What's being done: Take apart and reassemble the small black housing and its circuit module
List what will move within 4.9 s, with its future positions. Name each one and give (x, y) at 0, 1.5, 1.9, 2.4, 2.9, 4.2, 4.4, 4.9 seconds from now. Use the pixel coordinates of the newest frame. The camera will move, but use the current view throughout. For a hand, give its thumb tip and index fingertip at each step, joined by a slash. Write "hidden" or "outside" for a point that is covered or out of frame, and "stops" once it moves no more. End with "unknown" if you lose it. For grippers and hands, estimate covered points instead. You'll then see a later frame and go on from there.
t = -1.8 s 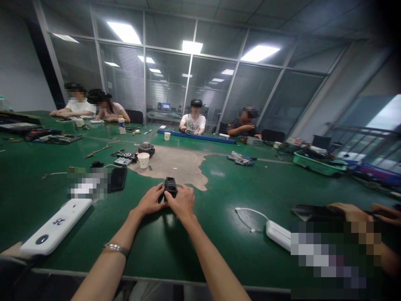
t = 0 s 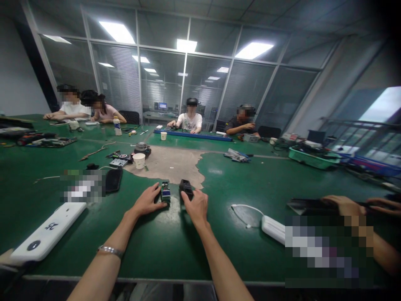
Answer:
small black plastic housing: (186, 189) (169, 184) (165, 189) (166, 189) (169, 184) (183, 192) (183, 191) (168, 184)
right hand: (185, 192)/(189, 193) (167, 190)/(172, 188) (162, 195)/(169, 194) (161, 195)/(170, 195) (169, 185)/(172, 187) (180, 199)/(186, 197) (181, 194)/(186, 194) (166, 187)/(172, 190)

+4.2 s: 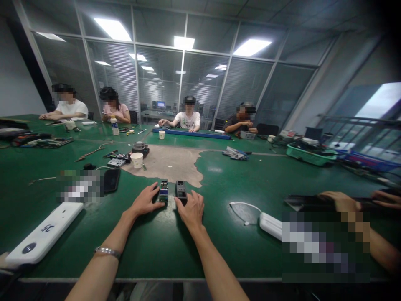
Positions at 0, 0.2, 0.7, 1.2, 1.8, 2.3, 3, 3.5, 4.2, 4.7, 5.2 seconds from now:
small black plastic housing: (181, 191) (181, 190) (166, 183) (163, 185) (163, 188) (166, 185) (180, 190) (180, 190) (165, 185) (163, 190) (167, 184)
right hand: (178, 198)/(184, 197) (179, 193)/(184, 193) (164, 187)/(170, 189) (159, 191)/(168, 190) (156, 195)/(168, 192) (164, 186)/(170, 188) (176, 197)/(183, 195) (177, 197)/(183, 196) (160, 189)/(168, 191) (158, 198)/(169, 195) (164, 187)/(170, 188)

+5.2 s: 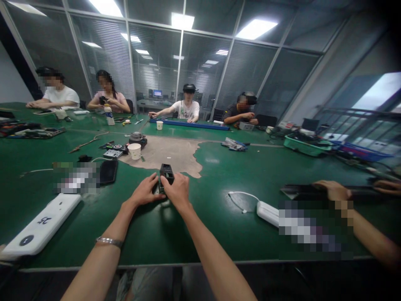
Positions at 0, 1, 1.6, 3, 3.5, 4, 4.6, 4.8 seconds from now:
small black plastic housing: (167, 175) (182, 179) (169, 174) (164, 179) (180, 171) (181, 180) (183, 180) (175, 173)
right hand: (164, 177)/(169, 178) (178, 186)/(186, 182) (167, 178)/(173, 178) (160, 186)/(167, 183) (177, 177)/(182, 174) (178, 188)/(184, 184) (180, 184)/(184, 183) (174, 179)/(178, 176)

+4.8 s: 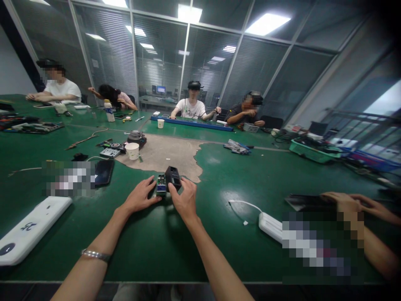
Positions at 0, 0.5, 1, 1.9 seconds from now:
small black plastic housing: (173, 178) (161, 180) (161, 184) (184, 184)
right hand: (171, 185)/(176, 182) (157, 186)/(164, 184) (155, 193)/(164, 189) (180, 189)/(186, 188)

